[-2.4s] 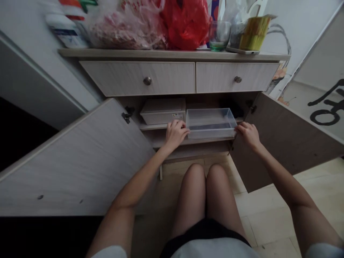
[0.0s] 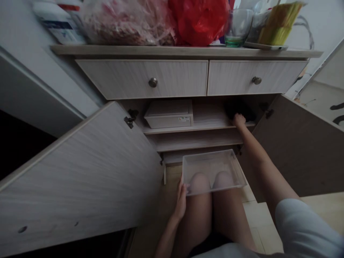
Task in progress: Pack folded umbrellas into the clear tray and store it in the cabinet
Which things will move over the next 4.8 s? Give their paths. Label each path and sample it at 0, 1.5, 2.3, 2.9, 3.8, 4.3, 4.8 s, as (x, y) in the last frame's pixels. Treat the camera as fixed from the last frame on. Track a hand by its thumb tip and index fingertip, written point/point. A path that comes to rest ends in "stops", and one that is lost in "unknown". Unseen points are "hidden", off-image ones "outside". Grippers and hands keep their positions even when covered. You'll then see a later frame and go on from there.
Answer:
blue patterned folded umbrella: (232, 111) (209, 165) (213, 163) stops
dark plaid folded umbrella: (242, 110) (242, 110) (240, 110) (238, 112) (217, 155) (212, 171) (212, 171)
right hand: (232, 120)/(236, 117) (225, 165)/(220, 159) (242, 120)/(244, 116) (237, 123)/(244, 115) (234, 161)/(227, 151) (229, 174)/(220, 168) (224, 169)/(220, 162)

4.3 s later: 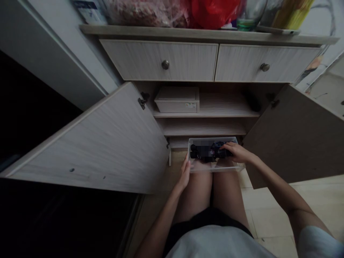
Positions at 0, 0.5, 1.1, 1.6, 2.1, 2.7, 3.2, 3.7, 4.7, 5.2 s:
dark plaid folded umbrella: (213, 153) (213, 152) (215, 153) (216, 150) (215, 152) (215, 149) (214, 151) (216, 151) (218, 153) (220, 153)
navy folded umbrella: (251, 100) (251, 100) (250, 99) (247, 101) (241, 104) (224, 151) (216, 159) (217, 161) (219, 163) (220, 161)
left hand: (189, 159)/(189, 152) (189, 159)/(189, 152) (188, 158)/(188, 153) (189, 157)/(189, 151) (189, 156)/(188, 151) (190, 157)/(190, 150) (189, 157)/(189, 151) (190, 157)/(190, 150) (158, 95)/(155, 100) unknown
right hand: (228, 156)/(220, 150) (224, 151)/(221, 146) (248, 110)/(253, 106) (241, 107)/(251, 104) (242, 108)/(244, 105) (242, 156)/(232, 149) (233, 162)/(222, 156) (233, 155)/(226, 147) (241, 149)/(236, 144) (242, 148)/(235, 145)

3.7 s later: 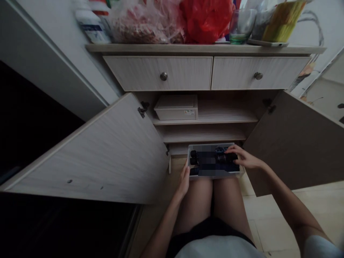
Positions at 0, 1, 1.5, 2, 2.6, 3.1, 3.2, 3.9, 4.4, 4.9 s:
clear plastic tray: (214, 162) (218, 162) (218, 161) (218, 161) (218, 161) (225, 160) (227, 159) (239, 142) (241, 143) (235, 142)
blue patterned folded umbrella: (214, 151) (218, 151) (219, 151) (218, 152) (218, 151) (224, 150) (226, 150) (240, 132) (242, 134) (236, 133)
dark plaid folded umbrella: (214, 158) (217, 160) (218, 160) (218, 161) (218, 160) (224, 158) (226, 158) (239, 140) (240, 141) (235, 141)
navy folded umbrella: (214, 169) (217, 170) (219, 169) (219, 169) (219, 169) (225, 167) (227, 167) (238, 150) (240, 151) (236, 151)
white box sleeve: (177, 108) (176, 108) (180, 109) (183, 111) (184, 113) (180, 117) (178, 121) (182, 136) (184, 134) (191, 136)
left hand: (188, 165)/(189, 158) (158, 104)/(155, 109) unknown
right hand: (232, 161)/(225, 154) (240, 155)/(235, 150) stops

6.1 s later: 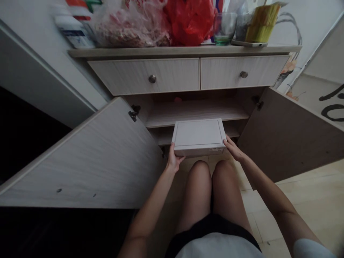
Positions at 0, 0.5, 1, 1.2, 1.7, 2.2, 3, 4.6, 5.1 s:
white box sleeve: (199, 136) (201, 121) (201, 113) (201, 111) (201, 110) (201, 106) (199, 102) stops
light wood cabinet door: (99, 160) (99, 160) (99, 160) (99, 160) (99, 160) (99, 160) (99, 160) (99, 160) (106, 162)
left hand: (173, 143)/(178, 143) (187, 132)/(183, 130) (191, 124)/(187, 124) (191, 121)/(186, 121) (202, 125)/(196, 113) (201, 118)/(194, 106) (198, 110)/(193, 100) unknown

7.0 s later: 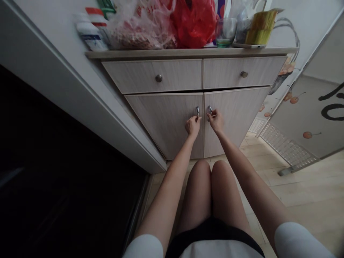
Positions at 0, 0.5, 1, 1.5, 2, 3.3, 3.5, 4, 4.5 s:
light wood cabinet door: (170, 125) (169, 124) (169, 124) (169, 124) (169, 124) (169, 124) (169, 124) (168, 124) (169, 132)
light wood cabinet door: (233, 121) (233, 119) (233, 120) (233, 120) (233, 120) (233, 120) (233, 120) (233, 120) (239, 125)
left hand: (200, 118)/(199, 120) (200, 114)/(199, 116) (200, 114)/(199, 115) (194, 135)/(195, 127) (187, 133)/(190, 124) (197, 124)/(198, 122) (200, 114)/(199, 113) (199, 115)/(201, 117) (191, 134)/(193, 135)
right hand: (208, 112)/(210, 115) (206, 110)/(209, 111) (205, 108)/(208, 109) (218, 136)/(216, 123) (218, 130)/(217, 119) (212, 119)/(212, 118) (206, 111)/(208, 110) (207, 113)/(206, 114) (221, 128)/(219, 130)

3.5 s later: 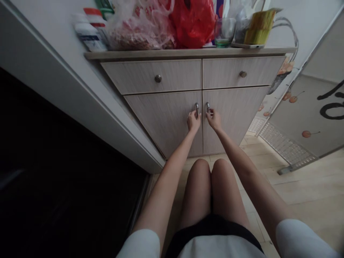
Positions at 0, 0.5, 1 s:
light wood cabinet door: (168, 124) (168, 124) (169, 132)
light wood cabinet door: (232, 120) (232, 119) (238, 125)
left hand: (199, 114)/(198, 113) (199, 114)/(200, 116) (191, 134)/(192, 135)
right hand: (206, 111)/(208, 110) (207, 112)/(205, 114) (220, 128)/(219, 129)

